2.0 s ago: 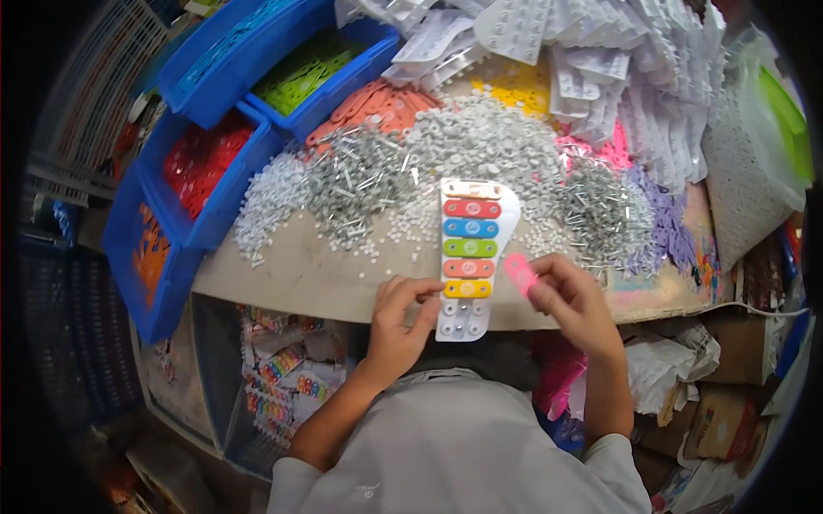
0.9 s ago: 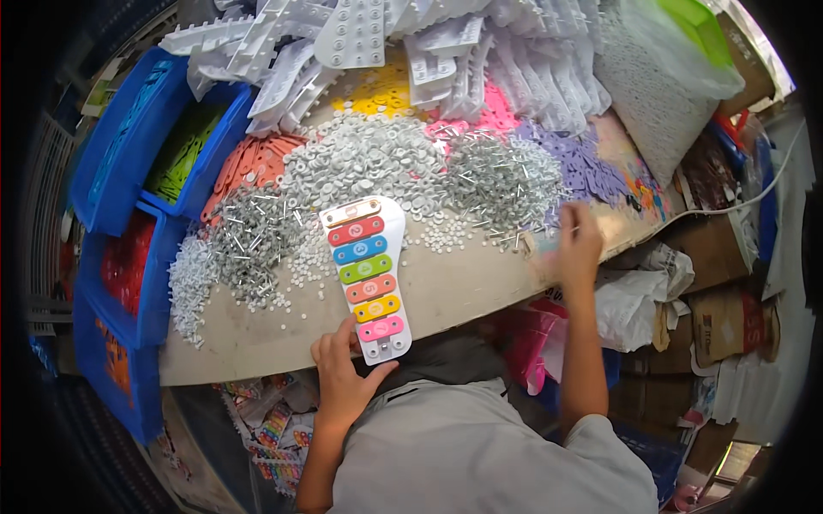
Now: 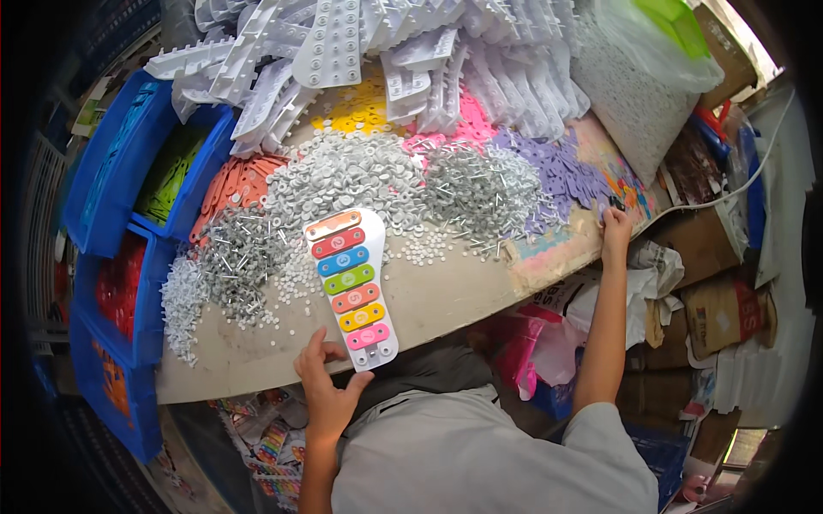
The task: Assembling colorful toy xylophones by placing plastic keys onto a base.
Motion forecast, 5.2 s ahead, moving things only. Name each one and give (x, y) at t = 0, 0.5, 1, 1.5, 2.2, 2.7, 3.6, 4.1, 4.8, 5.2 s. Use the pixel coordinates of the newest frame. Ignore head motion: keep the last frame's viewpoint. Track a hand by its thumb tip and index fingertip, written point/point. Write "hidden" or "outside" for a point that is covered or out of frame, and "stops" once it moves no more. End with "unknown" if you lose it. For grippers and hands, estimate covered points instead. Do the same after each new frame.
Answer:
purple xylophone key: (602, 212) (387, 349) (376, 355) stops
small white plastic pin: hidden hidden hidden hidden hidden (292, 334) (312, 226) hidden hidden hidden
left hand: (363, 371)/(323, 334) (350, 352)/(333, 328) (369, 351)/(340, 321) (258, 342)/(254, 339) (219, 339)/(219, 337) (295, 338)/(290, 336) (304, 228)/(312, 229) (320, 224)/(316, 237) (329, 224)/(323, 240) (212, 284)/(209, 285)
right hand: (598, 207)/(597, 209) (417, 338)/(410, 330) (395, 344)/(398, 335) (428, 300)/(437, 310) (513, 248)/(514, 246) (540, 232)/(543, 230) (372, 207)/(371, 207) (364, 208)/(374, 207) (367, 210)/(381, 208) (534, 196)/(537, 190)

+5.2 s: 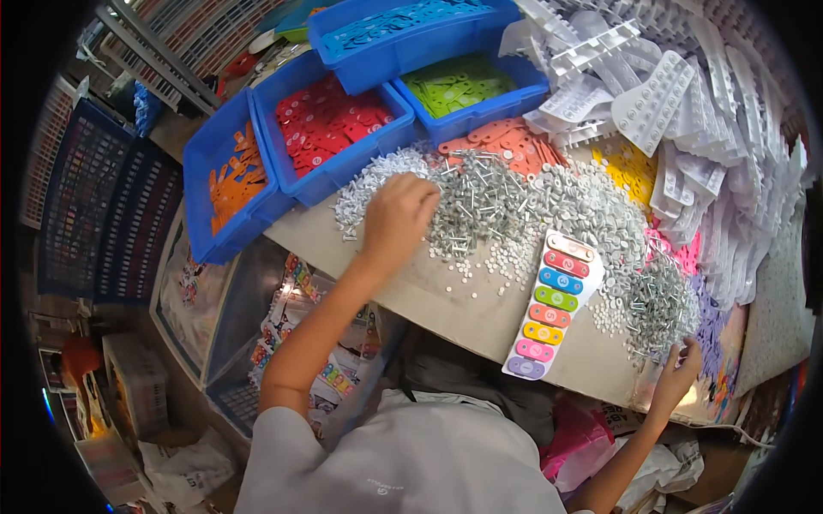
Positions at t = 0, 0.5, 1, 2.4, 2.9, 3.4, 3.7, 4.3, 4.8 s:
small white plastic pin: hidden hidden (515, 256) hidden hidden (552, 257) stops
small white plastic pin: hidden hidden hidden hidden hidden hidden hidden (487, 266) (520, 283)
left hand: (442, 199)/(436, 196) (426, 193)/(421, 185) (510, 261)/(513, 262) (568, 263)/(549, 259) (561, 257)/(544, 251) (417, 214)/(415, 209) (422, 213)/(420, 210) (476, 276)/(479, 266) (514, 282)/(519, 280)
right hand: (683, 344)/(687, 341) (673, 354)/(673, 359) (686, 355)/(687, 359) (589, 269)/(594, 271) (586, 267)/(593, 267) (680, 363)/(685, 359) (676, 363)/(680, 360) (677, 360)/(678, 364) (634, 326)/(638, 324)

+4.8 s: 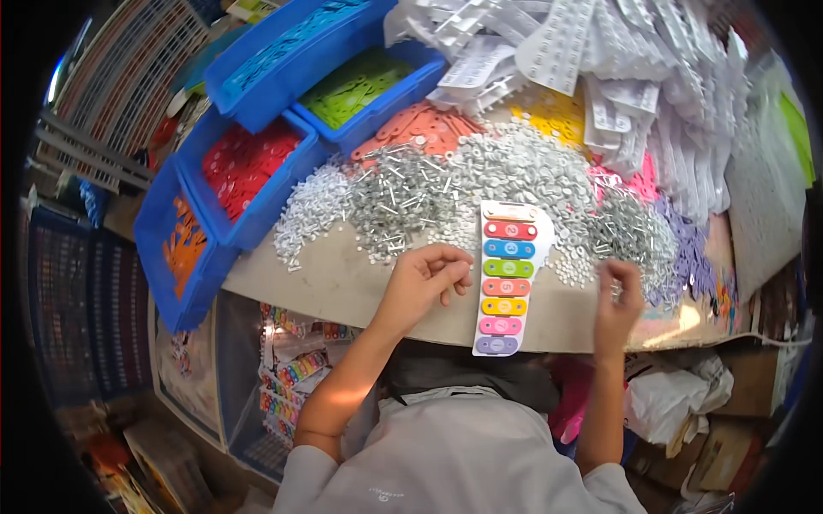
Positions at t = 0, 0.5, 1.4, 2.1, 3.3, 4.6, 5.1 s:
small white plastic pin: (469, 263) (497, 242) hidden (494, 247) stops
small white plastic pin: (601, 267) (533, 248) hidden (532, 250) stops
small white plastic pin: hidden hidden hidden hidden (451, 274) hidden (496, 266)
small white plastic pin: hidden hidden hidden hidden (660, 280) hidden (533, 270)
left hand: (462, 264)/(468, 260) (490, 243)/(493, 244) (500, 248)/(488, 226) (325, 231)/(324, 222) (442, 274)/(444, 269) (509, 265)/(495, 249) (412, 240)/(409, 223)
right hand: (606, 271)/(610, 268) (535, 253)/(543, 249) (526, 248)/(542, 219) (566, 252)/(564, 251) (655, 291)/(656, 281) (535, 266)/(535, 270) (635, 274)/(642, 261)

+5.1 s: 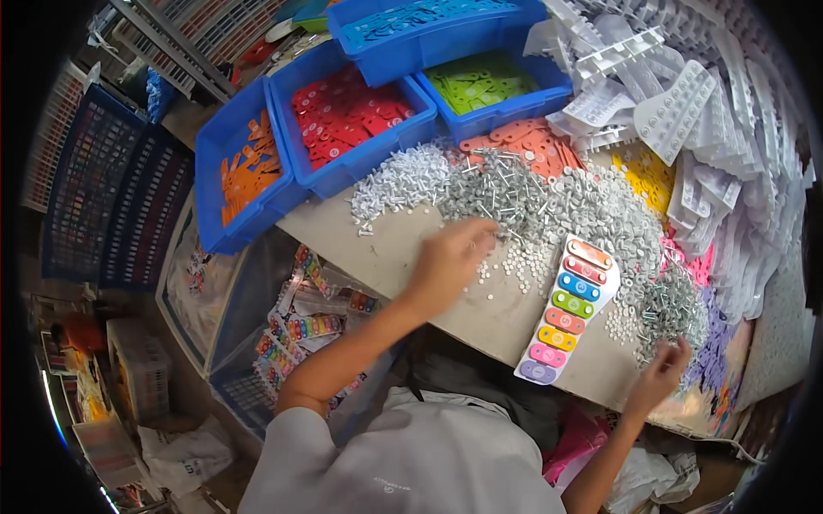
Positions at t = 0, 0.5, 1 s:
left hand: (489, 246)/(491, 228) (421, 206)/(422, 197) (405, 189)/(399, 184)
right hand: (665, 345)/(674, 335) (680, 371)/(684, 368) (679, 366)/(683, 360)

